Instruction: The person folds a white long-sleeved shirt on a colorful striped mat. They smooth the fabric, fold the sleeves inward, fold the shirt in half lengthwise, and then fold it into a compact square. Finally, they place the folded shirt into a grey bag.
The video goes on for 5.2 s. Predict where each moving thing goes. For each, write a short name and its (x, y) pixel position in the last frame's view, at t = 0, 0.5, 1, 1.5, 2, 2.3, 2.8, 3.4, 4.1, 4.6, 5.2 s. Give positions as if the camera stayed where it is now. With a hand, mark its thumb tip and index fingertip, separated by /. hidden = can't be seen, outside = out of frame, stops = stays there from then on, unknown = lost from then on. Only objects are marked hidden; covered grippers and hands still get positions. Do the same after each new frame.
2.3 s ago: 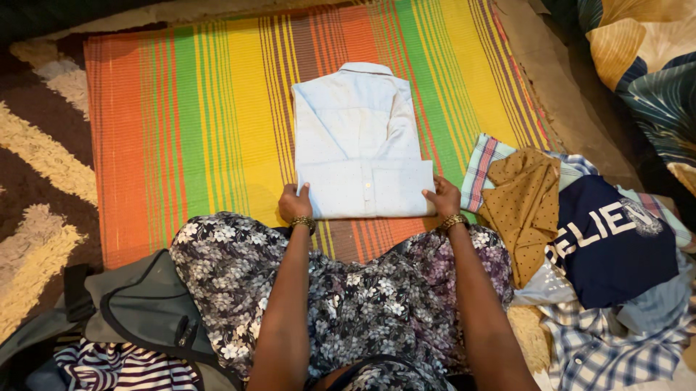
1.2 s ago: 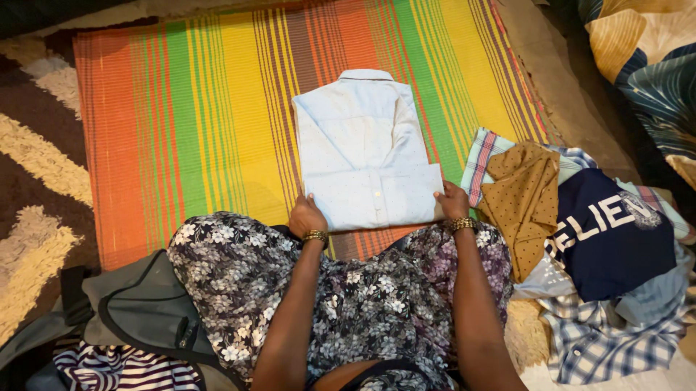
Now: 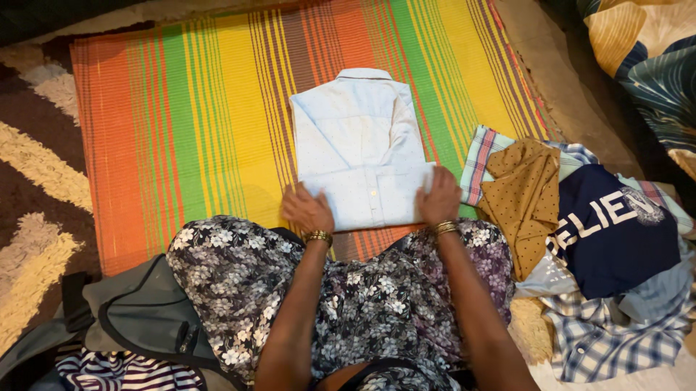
white long-sleeved shirt: (362, 153) (364, 150) (364, 150) (364, 150) (364, 150) (364, 150) (364, 150) (364, 150) (369, 149) (368, 139) (369, 185)
left hand: (324, 193)/(306, 187) (373, 211)/(362, 186) (350, 200)/(340, 176) (339, 190)/(327, 169) (338, 193)/(323, 168) (331, 197)/(315, 173) (343, 179)/(332, 156) (343, 172)/(333, 151) (296, 106)/(299, 84) (301, 97)/(305, 90) (310, 212)/(314, 205)
right hand: (417, 190)/(433, 169) (368, 208)/(370, 184) (399, 187)/(410, 166) (400, 188)/(412, 167) (401, 189)/(414, 167) (405, 195)/(420, 174) (391, 181)/(405, 159) (390, 174)/(403, 153) (419, 100)/(410, 82) (419, 96)/(420, 88) (436, 200)/(430, 194)

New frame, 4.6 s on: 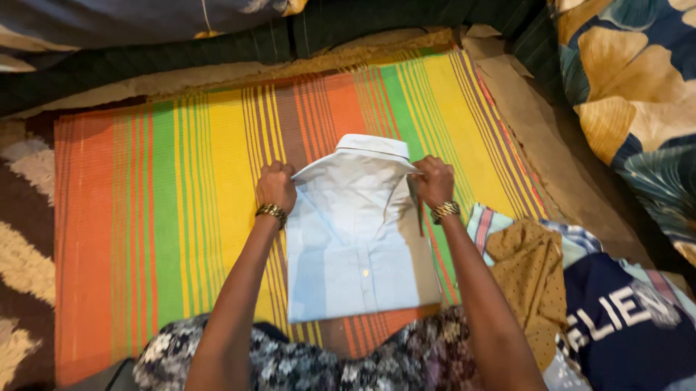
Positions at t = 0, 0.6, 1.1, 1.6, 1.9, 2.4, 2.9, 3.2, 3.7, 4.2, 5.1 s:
white long-sleeved shirt: (359, 230) (360, 272) (364, 270) (362, 270) (364, 273) (367, 277) (362, 263) (358, 252) (359, 258) (360, 253) (356, 251)
left hand: (289, 179)/(293, 173) (297, 301)/(302, 293) (304, 288)/(289, 289) (303, 295)/(290, 299) (305, 305)/(284, 296) (301, 293)/(283, 282) (269, 247)/(280, 246) (298, 269)/(283, 255) (294, 261)/(285, 255) (296, 251)/(291, 237) (287, 249)/(276, 239)
right hand: (414, 175)/(414, 167) (436, 291)/(428, 286) (438, 269)/(445, 262) (441, 273)/(444, 268) (430, 273)/(445, 263) (433, 282)/(443, 265) (472, 255)/(463, 247) (441, 267)/(444, 258) (424, 273)/(431, 262) (424, 251)/(425, 243) (422, 242)/(423, 230)

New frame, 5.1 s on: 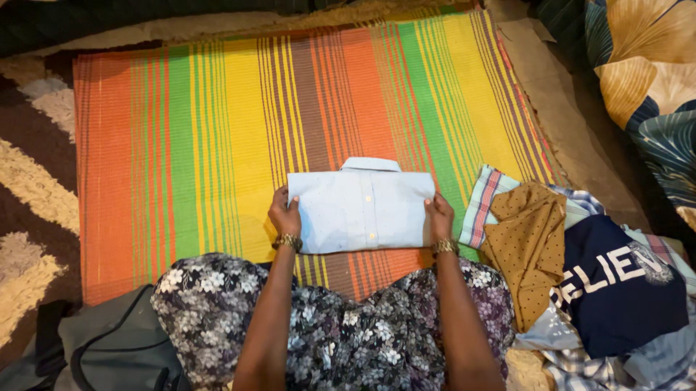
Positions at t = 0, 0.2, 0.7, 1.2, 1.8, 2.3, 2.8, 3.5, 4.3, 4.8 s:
white long-sleeved shirt: (361, 209) (360, 208) (359, 217) (359, 217) (355, 221) (356, 235) (361, 235) (357, 212) (360, 208) (363, 213)
left hand: (297, 198)/(288, 188) (307, 201)/(291, 184) (362, 226)/(360, 200) (324, 228)/(316, 207) (304, 238)/(304, 222) (306, 230)/(271, 222) (307, 219)/(304, 211) (305, 242)/(305, 226) (300, 221)/(290, 224) (303, 228)/(294, 230)
right hand: (424, 200)/(425, 190) (419, 204)/(437, 189) (358, 226)/(364, 200) (388, 228)/(399, 207) (395, 245)/(412, 225) (403, 215)/(428, 199) (420, 215)/(423, 195) (428, 254)/(428, 242) (427, 223)/(429, 229) (424, 231)/(439, 214)

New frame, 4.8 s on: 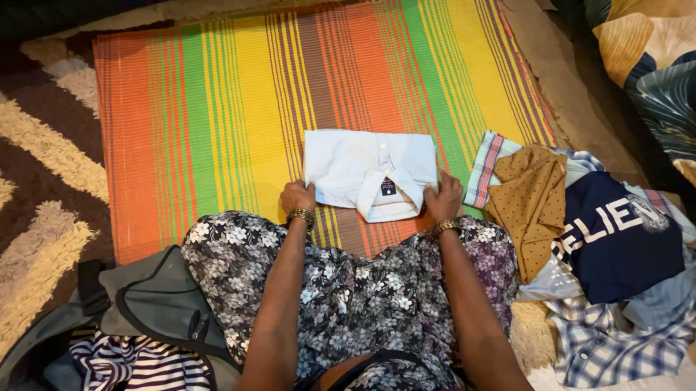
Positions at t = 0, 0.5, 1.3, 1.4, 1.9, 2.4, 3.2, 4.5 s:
white long-sleeved shirt: (370, 173) (366, 172) (368, 173) (372, 174) (374, 221) outside outside outside
left hand: (314, 185)/(304, 188) (353, 165)/(349, 147) (320, 185)/(307, 163) (321, 189)/(299, 167) (333, 236)/(310, 219) outside outside outside
right hand: (428, 185)/(442, 169) (367, 163)/(370, 146) (420, 184)/(420, 170) (421, 185)/(423, 171) (413, 228)/(421, 194) (209, 348)/(183, 342) outside outside

